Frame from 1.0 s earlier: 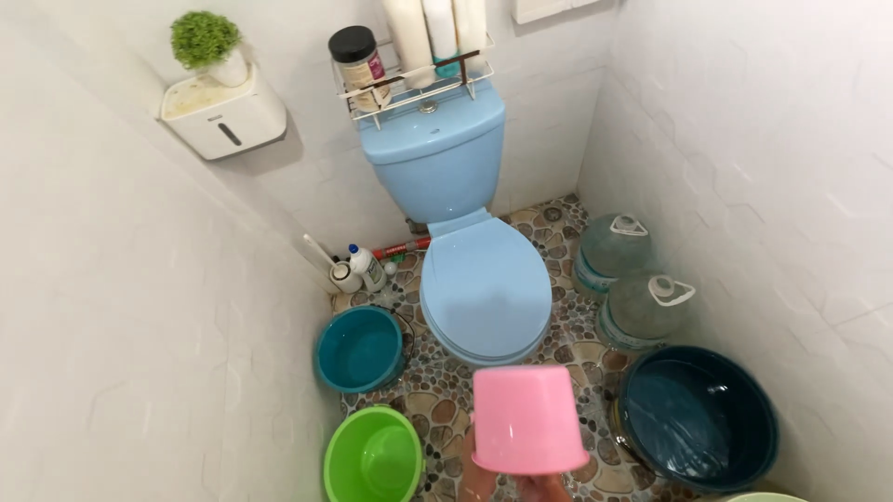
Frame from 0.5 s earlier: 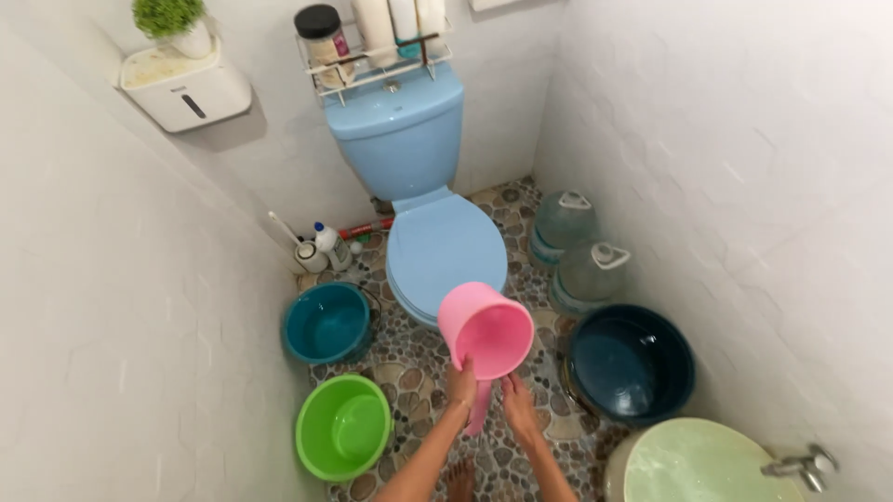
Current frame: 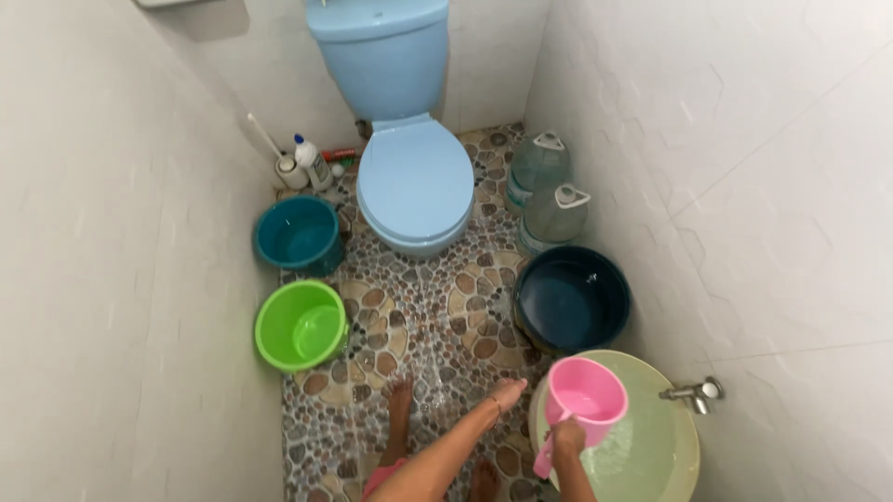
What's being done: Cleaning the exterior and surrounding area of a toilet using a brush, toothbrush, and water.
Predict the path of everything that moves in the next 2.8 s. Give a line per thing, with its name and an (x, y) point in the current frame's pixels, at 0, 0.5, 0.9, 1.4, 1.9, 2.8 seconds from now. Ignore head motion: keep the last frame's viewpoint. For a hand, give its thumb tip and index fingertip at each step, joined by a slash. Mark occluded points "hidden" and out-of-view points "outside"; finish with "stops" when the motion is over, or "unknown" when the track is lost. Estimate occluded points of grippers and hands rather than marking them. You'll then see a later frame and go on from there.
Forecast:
pink plastic water dipper: (585, 400) outside stops
left hand: (531, 376)/(527, 384) (512, 430)/(503, 432) (419, 345)/(421, 366) (458, 384)/(468, 383) (464, 409)/(431, 370) (500, 385)/(431, 323)
right hand: (570, 412)/(553, 423) (486, 471)/(477, 451) (464, 398)/(461, 393) (454, 437)/(440, 404) (519, 452)/(483, 400) (555, 471)/(530, 367)

